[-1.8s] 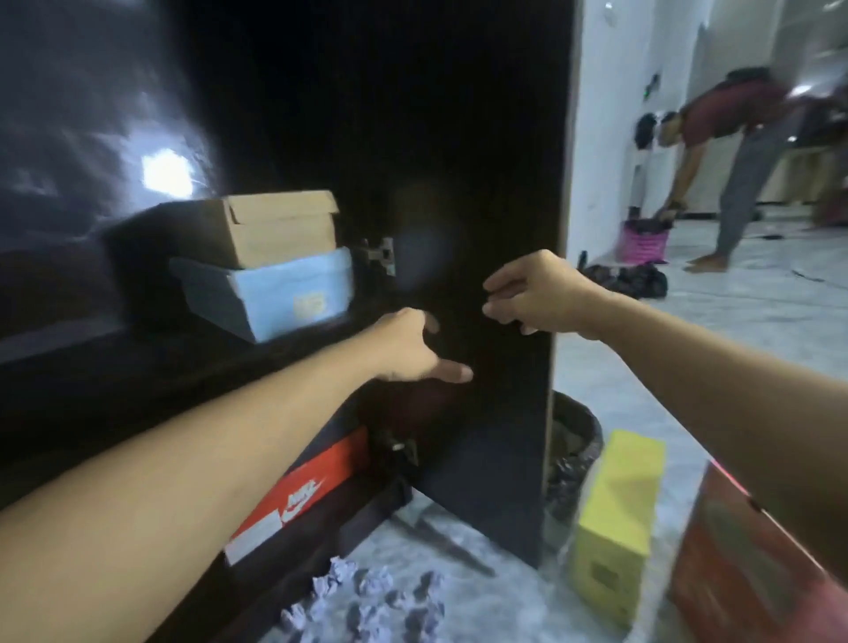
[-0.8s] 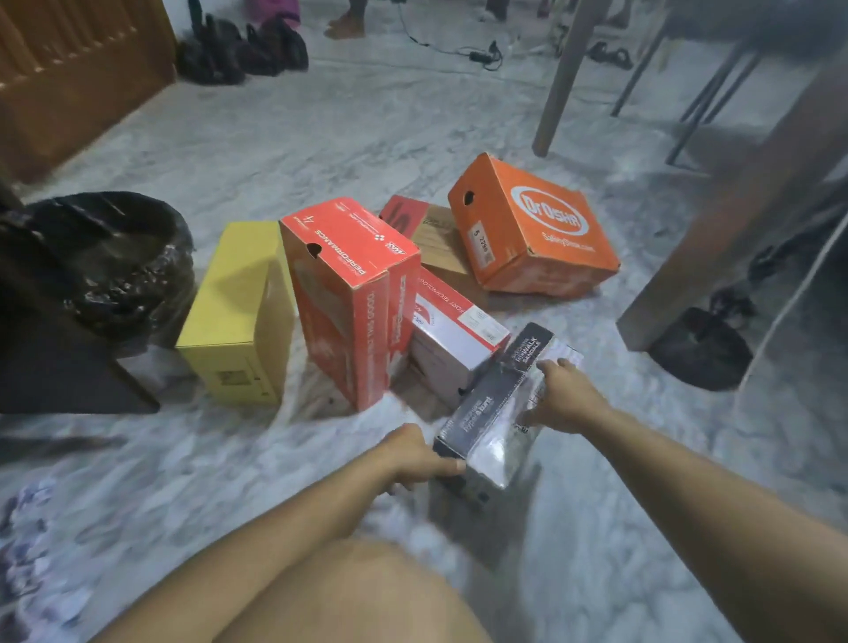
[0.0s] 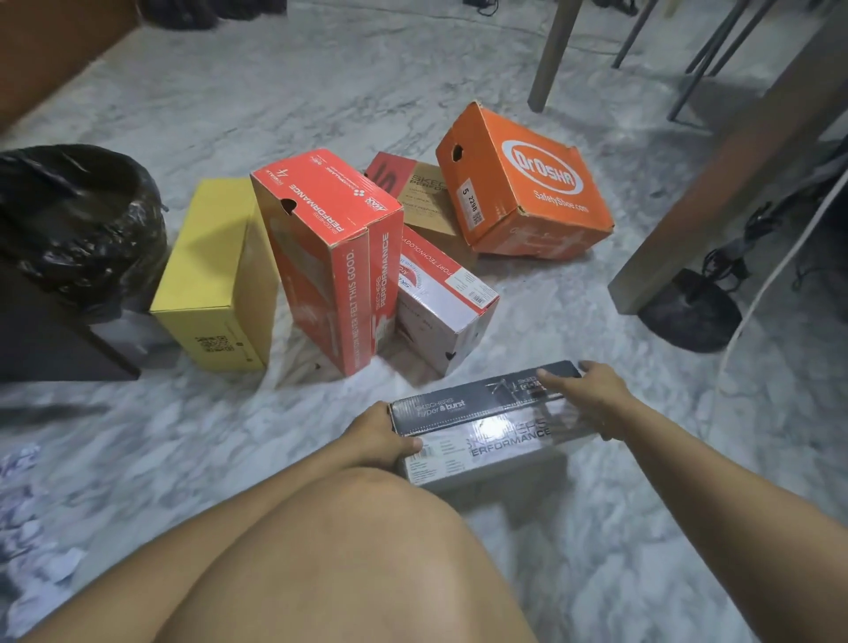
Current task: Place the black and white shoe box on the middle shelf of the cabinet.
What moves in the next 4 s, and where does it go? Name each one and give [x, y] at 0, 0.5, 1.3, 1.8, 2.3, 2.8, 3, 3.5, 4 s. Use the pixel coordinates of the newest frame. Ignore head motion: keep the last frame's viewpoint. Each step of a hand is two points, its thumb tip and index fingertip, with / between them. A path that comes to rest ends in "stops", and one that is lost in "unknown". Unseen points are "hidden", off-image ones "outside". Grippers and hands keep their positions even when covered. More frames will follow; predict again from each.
black and white Skechers shoe box: [493, 424] [396, 431] hidden hidden hidden hidden hidden hidden hidden
left hand: [417, 444]/[408, 424] [310, 374]/[296, 396] outside unknown
right hand: [533, 371]/[575, 368] [482, 367]/[507, 378] outside unknown

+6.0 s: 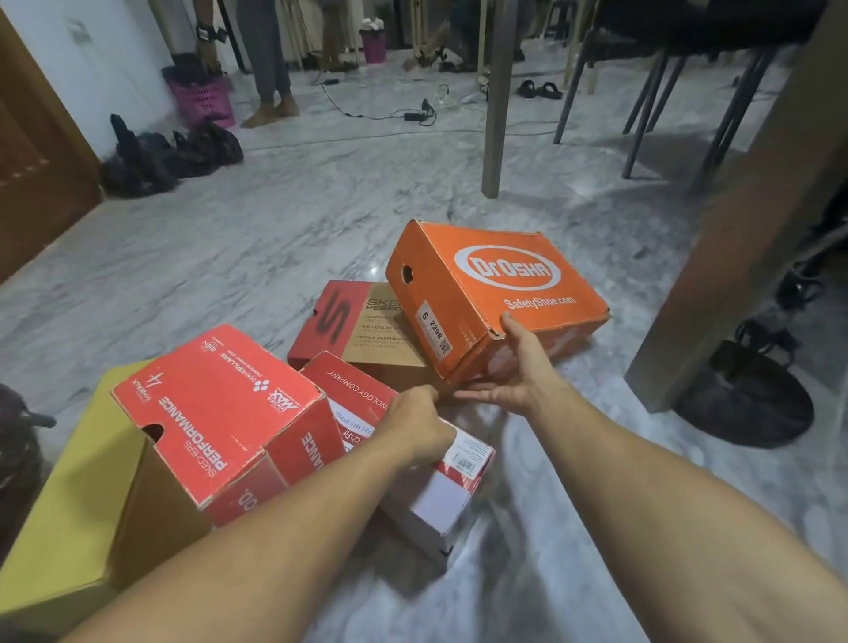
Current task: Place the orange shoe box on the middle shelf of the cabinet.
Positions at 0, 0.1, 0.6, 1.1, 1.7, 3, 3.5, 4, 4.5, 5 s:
orange Dr. OSHA shoe box: [493, 297] [495, 297] [514, 338] [518, 380] [561, 434] hidden hidden hidden hidden hidden
left hand: [444, 425]/[433, 392] [440, 430]/[435, 404] [434, 339]/[398, 341] [471, 358]/[383, 379] [428, 374]/[421, 388] unknown
right hand: [490, 312]/[488, 344] [488, 312]/[486, 344] [577, 367]/[553, 386] [602, 425]/[588, 427] [719, 415]/[749, 398] unknown

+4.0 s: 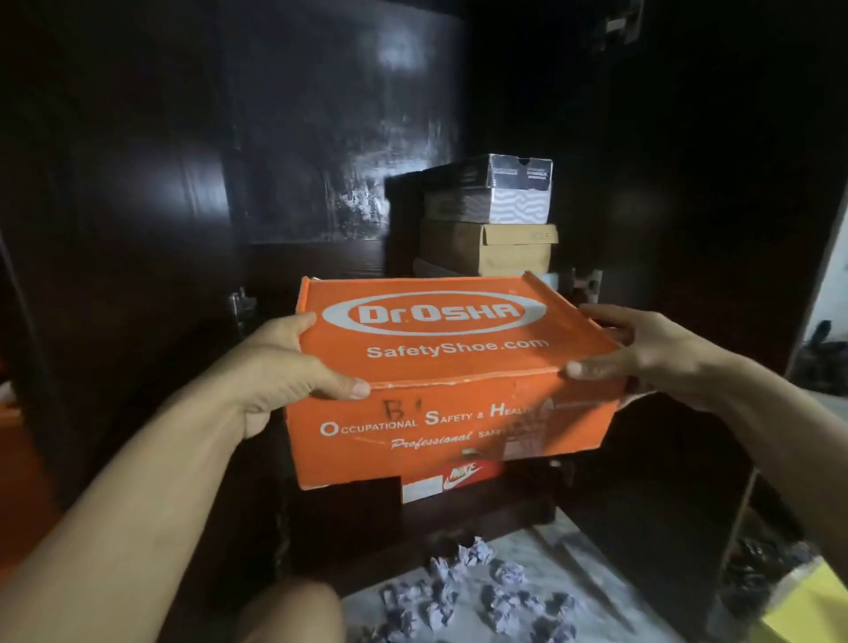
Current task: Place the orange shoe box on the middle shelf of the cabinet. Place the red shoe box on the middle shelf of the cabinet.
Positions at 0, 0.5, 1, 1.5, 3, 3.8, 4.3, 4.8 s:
orange Dr. OSHA shoe box: [450, 375] [394, 348] [387, 313] [355, 291] hidden hidden hidden hidden
left hand: [364, 394]/[324, 321] [313, 372]/[273, 307] unknown
right hand: [572, 376]/[568, 319] [488, 361]/[491, 315] [465, 292]/[475, 279] [429, 346]/[402, 307] outside outside outside outside

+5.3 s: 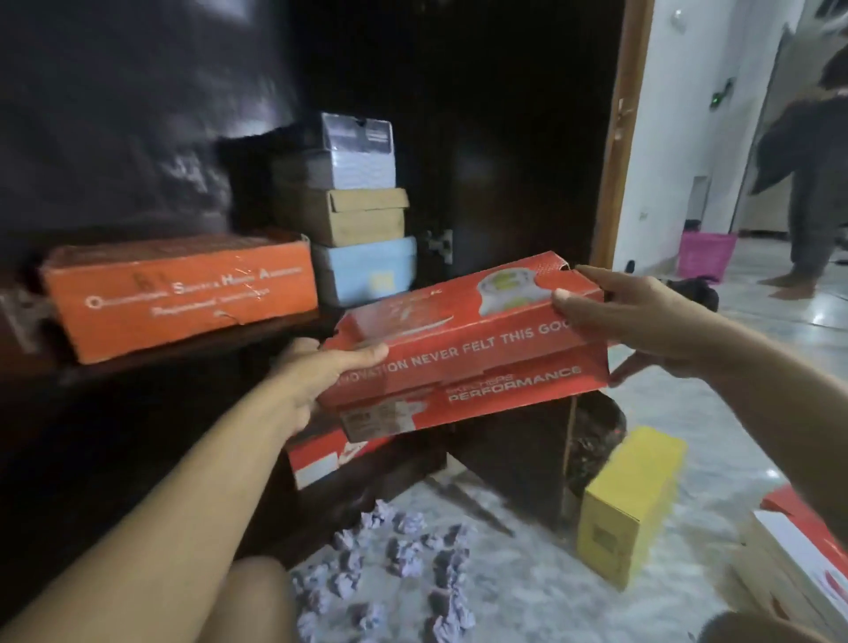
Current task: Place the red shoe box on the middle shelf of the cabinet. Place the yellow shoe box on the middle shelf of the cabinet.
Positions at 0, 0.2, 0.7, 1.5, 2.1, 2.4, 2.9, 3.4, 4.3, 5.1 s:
red Skechers Performance shoe box: [464, 347] [367, 274] [216, 189] [188, 208] [185, 209] stops
yellow shoe box: [632, 504] [632, 504] [632, 504] [632, 504] [632, 504] [632, 504] [632, 504] [640, 481] [645, 490] [695, 511]
left hand: [402, 348]/[364, 353] [294, 270]/[247, 271] [139, 157]/[45, 153] [112, 202]/[22, 154] [153, 206]/[87, 157] [365, 259]/[349, 238] [635, 420]/[611, 397] [653, 509]/[611, 498] [613, 540]/[593, 529] [585, 479]/[584, 491]
right hand: [555, 296]/[555, 271] [472, 227]/[479, 210] [323, 149]/[334, 151] [272, 186]/[280, 185] [303, 217]/[291, 214] [421, 239]/[424, 240] [680, 391]/[688, 391] [737, 516]/[750, 526] [693, 467]/[709, 416] [780, 440]/[783, 443]

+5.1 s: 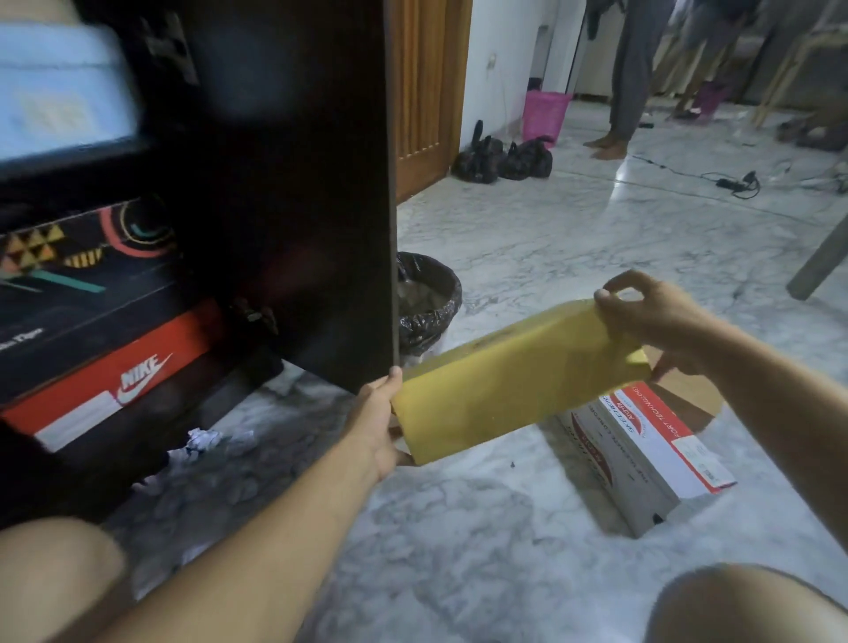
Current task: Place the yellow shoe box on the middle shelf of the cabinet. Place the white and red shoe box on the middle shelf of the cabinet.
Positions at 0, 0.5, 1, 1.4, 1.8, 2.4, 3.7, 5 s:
yellow shoe box: [517, 378] [426, 361] outside hidden hidden hidden hidden hidden
left hand: [409, 369]/[410, 381] [244, 333]/[250, 326] unknown
right hand: [595, 292]/[597, 294] [586, 251]/[570, 244] outside unknown

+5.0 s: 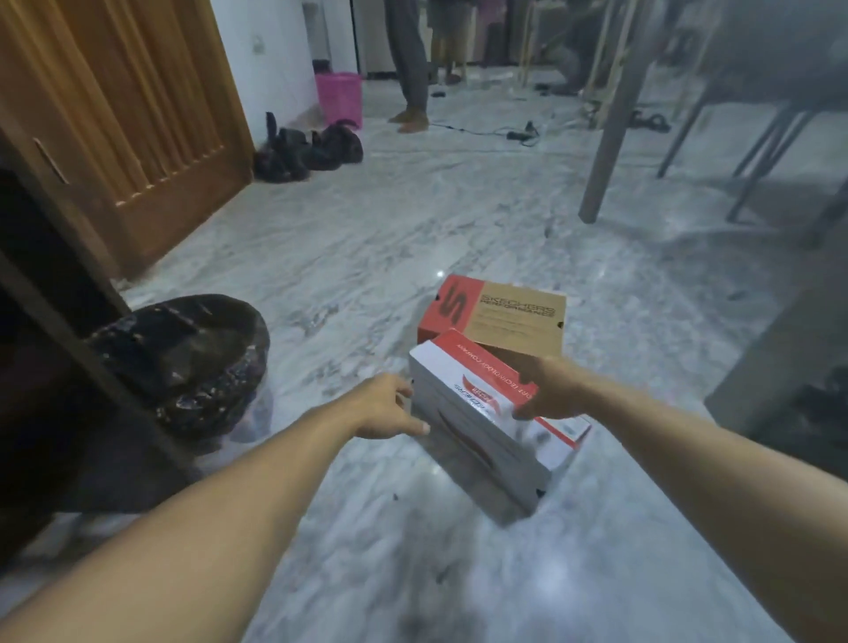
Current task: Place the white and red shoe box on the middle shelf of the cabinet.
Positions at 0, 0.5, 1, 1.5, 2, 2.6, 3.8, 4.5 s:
white and red Skechers Arch Fit shoe box: [490, 418] [475, 412] [417, 441] [378, 465] [313, 543] hidden hidden hidden
left hand: [430, 431]/[410, 398] [450, 442]/[437, 435] [414, 472]/[386, 471] [373, 490]/[366, 523] [241, 523]/[250, 546] outside unknown
right hand: [511, 420]/[516, 382] [488, 469]/[517, 417] [471, 438]/[454, 439] [408, 392]/[426, 369] [384, 405]/[406, 395] [181, 533]/[212, 428] unknown

